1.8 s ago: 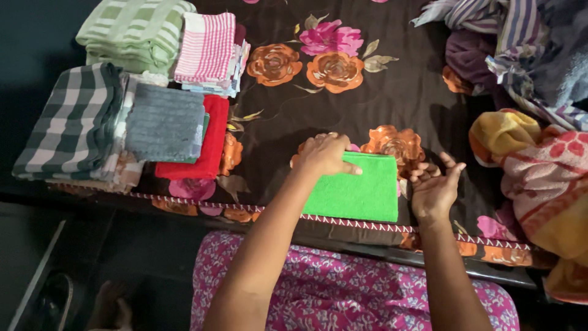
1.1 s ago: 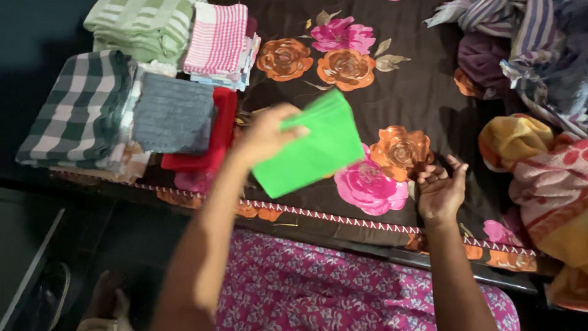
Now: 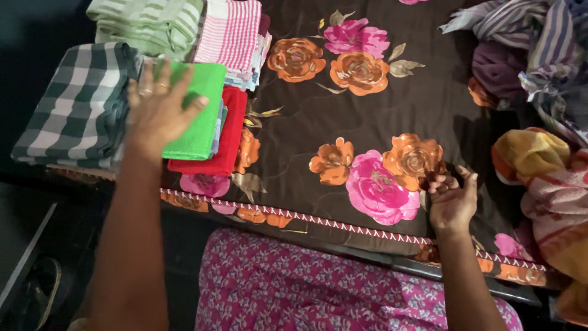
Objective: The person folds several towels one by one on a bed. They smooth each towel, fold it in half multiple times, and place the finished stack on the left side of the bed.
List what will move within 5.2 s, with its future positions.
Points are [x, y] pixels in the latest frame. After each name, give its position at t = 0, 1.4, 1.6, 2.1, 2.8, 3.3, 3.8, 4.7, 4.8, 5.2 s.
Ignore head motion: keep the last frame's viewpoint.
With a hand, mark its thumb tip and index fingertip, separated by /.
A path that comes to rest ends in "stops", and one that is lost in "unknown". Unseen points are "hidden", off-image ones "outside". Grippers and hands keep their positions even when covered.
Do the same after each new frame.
small light blue checked cloth: outside outside outside outside outside [390, 151] [386, 153] [377, 155] [377, 155] [370, 151]
left hand: [203, 99]/[187, 68] [335, 157]/[324, 124] [339, 155]/[328, 126] [339, 157]/[328, 126] [337, 156]/[325, 126] [336, 154]/[326, 124] [333, 141]/[325, 121] [332, 130]/[326, 117] [330, 140]/[328, 113] [335, 110]/[339, 102]
right hand: [477, 176]/[458, 170] [473, 180]/[454, 173] [474, 180]/[456, 174] outside [555, 69]/[564, 58] [393, 202]/[389, 194] [420, 169]/[424, 177] [429, 164]/[435, 167] [426, 163]/[440, 160] [427, 156]/[431, 141]

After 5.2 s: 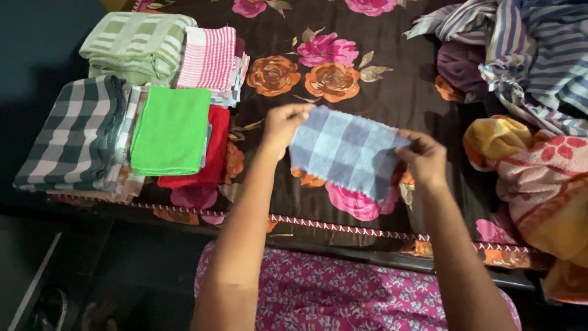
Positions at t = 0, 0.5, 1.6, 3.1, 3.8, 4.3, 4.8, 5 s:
small light blue checked cloth: [347, 151] [349, 176] stops
left hand: [308, 116]/[311, 108] [298, 194]/[302, 187] [307, 187]/[310, 153] [344, 194]/[337, 160] [335, 189]/[327, 155] [337, 186]/[326, 153] stops
right hand: [398, 149]/[400, 134] [402, 206]/[400, 195] [402, 185]/[400, 163] [338, 188]/[356, 157] [317, 184]/[338, 150] [333, 181]/[353, 148] [398, 185]/[422, 155] [388, 205]/[400, 176]

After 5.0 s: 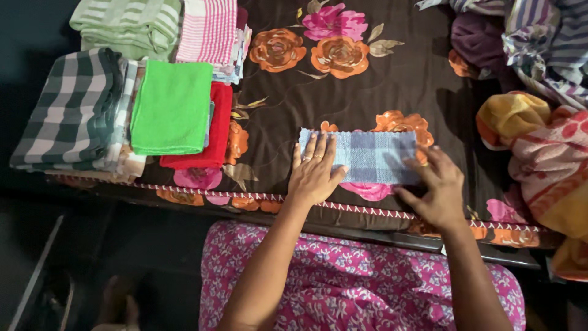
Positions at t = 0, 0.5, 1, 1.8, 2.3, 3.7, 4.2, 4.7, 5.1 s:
small light blue checked cloth: [359, 157] [359, 157] [359, 157] [359, 157] [363, 159] [394, 158] [386, 155] [386, 155] [374, 158]
left hand: [345, 169]/[330, 135] [346, 169]/[331, 135] [340, 171]/[330, 136] [305, 152]/[294, 143] [322, 159]/[307, 154] [401, 175]/[396, 156] [371, 187]/[381, 157] [368, 201]/[366, 191] [369, 194]/[382, 177]
right hand: [397, 188]/[410, 159] [435, 176]/[430, 165] [321, 173]/[338, 136] [497, 155]/[468, 137] [495, 154]/[466, 140] [485, 153]/[462, 140] [484, 152]/[459, 141] [369, 177]/[365, 144] [374, 152]/[375, 128]

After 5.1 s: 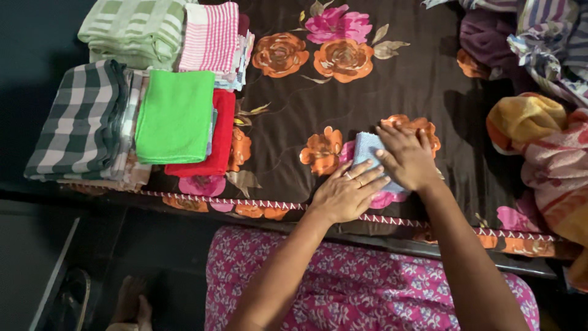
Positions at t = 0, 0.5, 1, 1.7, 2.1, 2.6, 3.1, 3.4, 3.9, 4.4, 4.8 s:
bright green towel: [175, 116] [175, 116] [175, 116] [175, 116] [175, 116] [175, 116] [175, 116] [175, 116] [175, 116] [175, 116] [162, 104]
small light blue checked cloth: [377, 161] [375, 154] [375, 154] [383, 162] [386, 161] [255, 98] [161, 103] [167, 105] [268, 112] [284, 150] [284, 150]
left hand: [372, 197]/[386, 179] [335, 151]/[334, 134] [365, 178]/[348, 135] [368, 150]/[349, 134] [374, 154]/[364, 140] [237, 101]/[220, 83] [147, 104]/[136, 94] [160, 107]/[134, 89] [258, 114]/[241, 90] [246, 126]/[213, 91] [173, 111]/[168, 95]
right hand: [378, 155]/[379, 130] [408, 157]/[410, 145] [356, 183]/[357, 143] [495, 140]/[464, 126] [487, 136]/[460, 126] [485, 134]/[460, 125] [487, 133]/[461, 125] [486, 133]/[462, 125] [488, 131]/[463, 124] [488, 132]/[463, 125] [460, 118]/[445, 118]

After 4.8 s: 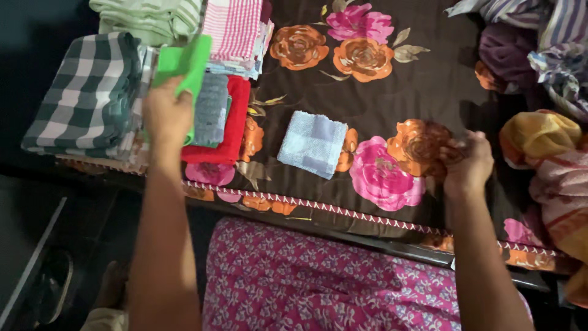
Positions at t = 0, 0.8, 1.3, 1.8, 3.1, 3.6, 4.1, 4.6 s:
bright green towel: [184, 83] [283, 98] [285, 93] [181, 82] [218, 147] stops
small light blue checked cloth: [312, 144] [312, 144] [312, 144] [312, 144] [306, 136] [254, 100] [169, 58] [184, 88]
grey-blue ribbed folded cloth bundle: [210, 109] [210, 109] [173, 98] [74, 70] [191, 88] [206, 133] stops
left hand: [187, 91]/[184, 73] [232, 114]/[215, 81] [211, 126]/[202, 77] [89, 96]/[36, 54] [218, 95]/[199, 70] [262, 100]/[232, 56] [159, 59]/[132, 29] [195, 74]/[179, 39]
right hand: [479, 132]/[463, 130] [311, 101]/[304, 96] [309, 96]/[304, 92] [221, 87]/[217, 74] [315, 141]/[330, 119] [279, 107]/[283, 79] [317, 126]/[317, 114] [318, 131]/[318, 118]

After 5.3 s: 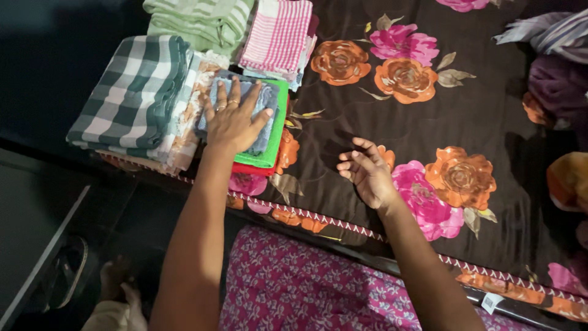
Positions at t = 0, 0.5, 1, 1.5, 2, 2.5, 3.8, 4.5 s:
blue and white striped cloth: hidden hidden outside outside outside outside [387, 174] [378, 180]
white cloth with teal stripes: hidden hidden hidden hidden hidden hidden [528, 171] outside
left hand: [270, 112]/[258, 82] [271, 114]/[257, 79] [381, 165]/[375, 134] [383, 166]/[378, 136] [381, 165]/[377, 135] [379, 165]/[375, 135] [300, 166]/[307, 152] [327, 167]/[319, 151]
right hand: [356, 153]/[354, 142] [389, 168]/[391, 157] [429, 176]/[432, 166] outside outside outside [434, 230]/[422, 197] [581, 148]/outside

